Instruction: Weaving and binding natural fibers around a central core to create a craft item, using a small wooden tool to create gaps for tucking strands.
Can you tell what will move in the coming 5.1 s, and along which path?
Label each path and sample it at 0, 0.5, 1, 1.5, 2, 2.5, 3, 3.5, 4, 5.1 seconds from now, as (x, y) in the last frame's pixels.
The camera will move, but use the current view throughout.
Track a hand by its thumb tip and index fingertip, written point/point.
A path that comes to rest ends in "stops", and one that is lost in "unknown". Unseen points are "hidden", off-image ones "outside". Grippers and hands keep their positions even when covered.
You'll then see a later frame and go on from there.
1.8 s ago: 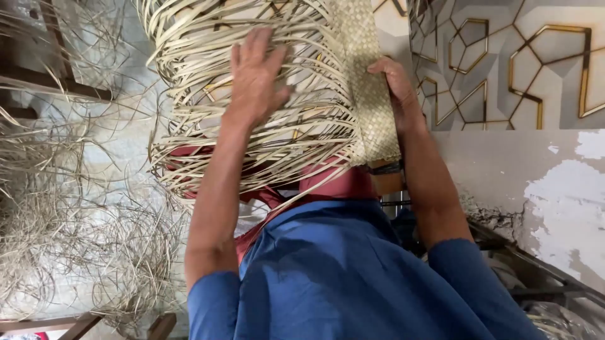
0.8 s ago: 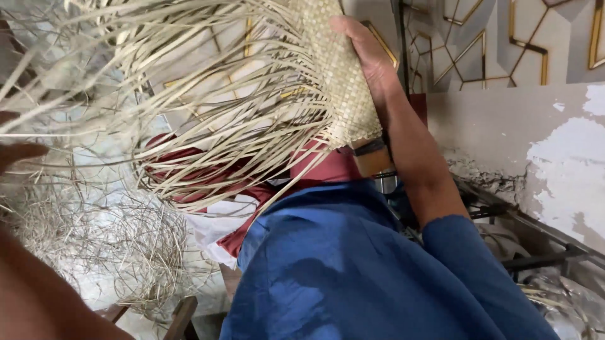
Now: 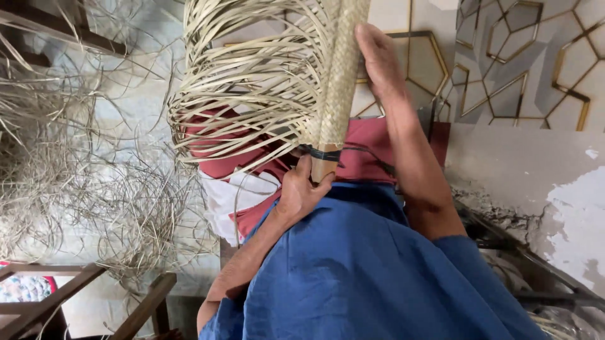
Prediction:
woven straw piece on wooden slats: (323, 66) (330, 57) (328, 48) (339, 50) (339, 22) (328, 21) (329, 29) (321, 54) (324, 68) (324, 80)
left hand: (331, 175)/(313, 162) (332, 175)/(312, 176) (321, 170)/(302, 156) (300, 186)/(287, 177) (318, 176)/(285, 153) (306, 176)/(291, 153) (301, 167)/(301, 163) (303, 178)/(302, 169) (321, 176)/(317, 169) (275, 160)/(274, 153)
right hand: (359, 29)/(346, 41) (346, 55)/(355, 35) (339, 51)/(352, 37) (345, 84)/(359, 66) (335, 63)/(360, 42) (365, 82)/(367, 65) (364, 82)/(363, 66) (331, 76)/(332, 76) (344, 77)/(346, 61) (339, 89)/(347, 61)

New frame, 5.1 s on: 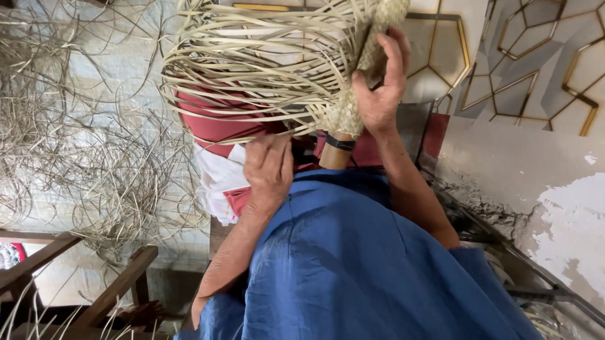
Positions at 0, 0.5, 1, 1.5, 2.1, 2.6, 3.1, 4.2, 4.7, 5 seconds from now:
woven straw piece on wooden slats: (350, 57) (363, 74) (362, 75) (363, 77) (360, 77) (349, 73) (347, 76) (349, 75) (348, 71) (347, 71)
left hand: (287, 141)/(286, 134) (306, 149)/(305, 142) (332, 151)/(326, 152) (325, 146)/(326, 153) (323, 149)/(327, 146) (300, 143)/(304, 138) (309, 141)/(310, 137) (293, 141)/(295, 135) (310, 133)/(311, 134) (310, 136)/(308, 133)
right hand: (360, 69)/(378, 38) (369, 101)/(382, 71) (369, 99)/(371, 77) (368, 99)/(369, 76) (341, 133)/(336, 136) (331, 112)/(321, 106) (303, 134)/(312, 135) (332, 135)/(343, 133) (339, 142)/(339, 128) (336, 129)/(339, 121)

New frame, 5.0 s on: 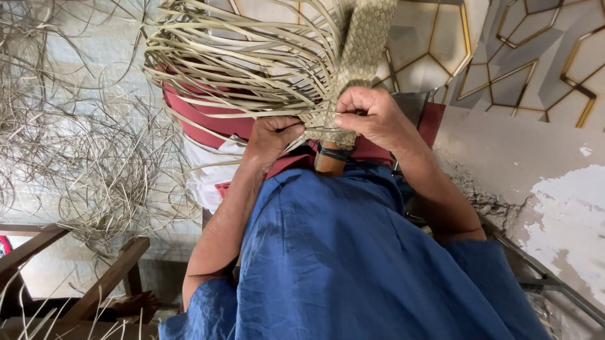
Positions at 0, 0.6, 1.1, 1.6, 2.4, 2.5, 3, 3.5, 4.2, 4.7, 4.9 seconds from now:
left hand: (305, 126)/(303, 123) (308, 130)/(311, 127) (311, 126)/(313, 124) (315, 125)/(311, 124) (315, 123)/(316, 128) (316, 123)/(316, 125) (311, 123)/(309, 135) (316, 121)/(309, 128) (321, 119)/(316, 132) (318, 116)/(290, 130) (322, 117)/(317, 114)
right hand: (333, 119)/(337, 111) (309, 115)/(317, 119) (319, 143)/(314, 139) (320, 125)/(318, 117) (318, 118)/(317, 122) (323, 125)/(321, 128) (327, 141)/(324, 133) (329, 118)/(322, 110) (326, 129)/(335, 130) (592, 61)/(592, 85) (594, 56)/(589, 62)

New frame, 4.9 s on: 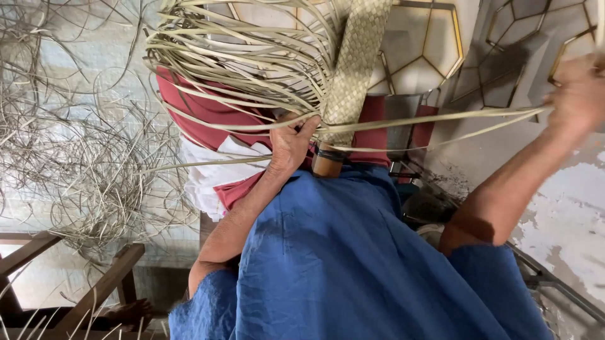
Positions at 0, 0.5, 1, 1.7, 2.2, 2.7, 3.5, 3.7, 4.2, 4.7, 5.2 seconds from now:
woven straw piece on wooden slats: (342, 57) (337, 57) (337, 56) (355, 64) (363, 59) (368, 36) (359, 21) (363, 14) outside (369, 39) (366, 44)
left hand: (319, 118)/(314, 116) (293, 130)/(290, 130) (310, 127)/(310, 134) (321, 138)/(324, 134) (352, 129)/(313, 144) (354, 137)/(343, 127) (343, 139)/(331, 131) (341, 139)/(328, 135) (343, 141)/(333, 139) (349, 131)/(337, 117) (351, 136)/(337, 122)
right hand: (578, 58)/(574, 64) (342, 33)/outside (352, 33)/outside (381, 32)/outside (382, 40)/(419, 17) (384, 49)/(422, 23) outside outside outside outside (343, 55)/(357, 13)

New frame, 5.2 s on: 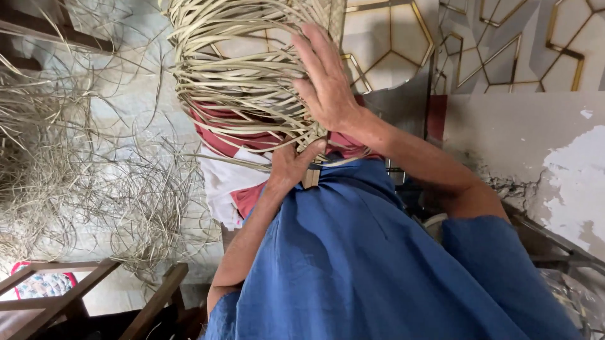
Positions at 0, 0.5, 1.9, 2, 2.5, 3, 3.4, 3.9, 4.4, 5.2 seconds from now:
woven straw piece on wooden slats: (317, 61) (306, 63) (293, 66) (299, 63) (303, 64) (304, 64) (302, 61) (303, 60) (300, 58) (299, 70)
left hand: (322, 143)/(312, 132) (291, 145)/(286, 157) (277, 143)/(268, 137) (288, 137)/(274, 132) (285, 142)/(277, 152) (289, 138)/(288, 145) (290, 142)/(291, 149) (304, 156)/(303, 152) (291, 142)/(292, 143) (285, 145)/(286, 148)
right hand: (297, 75)/(298, 40) (316, 102)/(313, 83) (302, 101)/(289, 95) (302, 100)/(290, 94) (303, 96)/(290, 93) (301, 107)/(287, 111) (286, 129)/(294, 130) (271, 152)/(286, 143) (281, 119)/(282, 124) (286, 114)/(278, 116)

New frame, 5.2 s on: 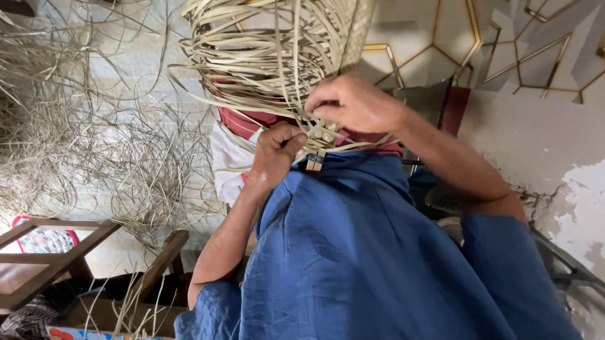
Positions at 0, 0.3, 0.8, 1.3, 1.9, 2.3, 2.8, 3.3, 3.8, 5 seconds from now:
left hand: (306, 137)/(306, 140) (303, 136)/(301, 144) (299, 135)/(301, 141) (308, 132)/(306, 140) (312, 134)/(312, 138) (314, 135)/(314, 134) (312, 134)/(307, 139) (312, 129)/(306, 145) (316, 126)/(304, 143) (318, 122)/(318, 128)
right hand: (313, 106)/(304, 108) (304, 124)/(295, 121) (312, 124)/(321, 127) (326, 139)/(321, 140) (323, 133)/(325, 146) (326, 139)/(323, 133) (320, 113)/(308, 109) (319, 129)/(317, 126) (336, 143)/(351, 132) (314, 118)/(316, 113)

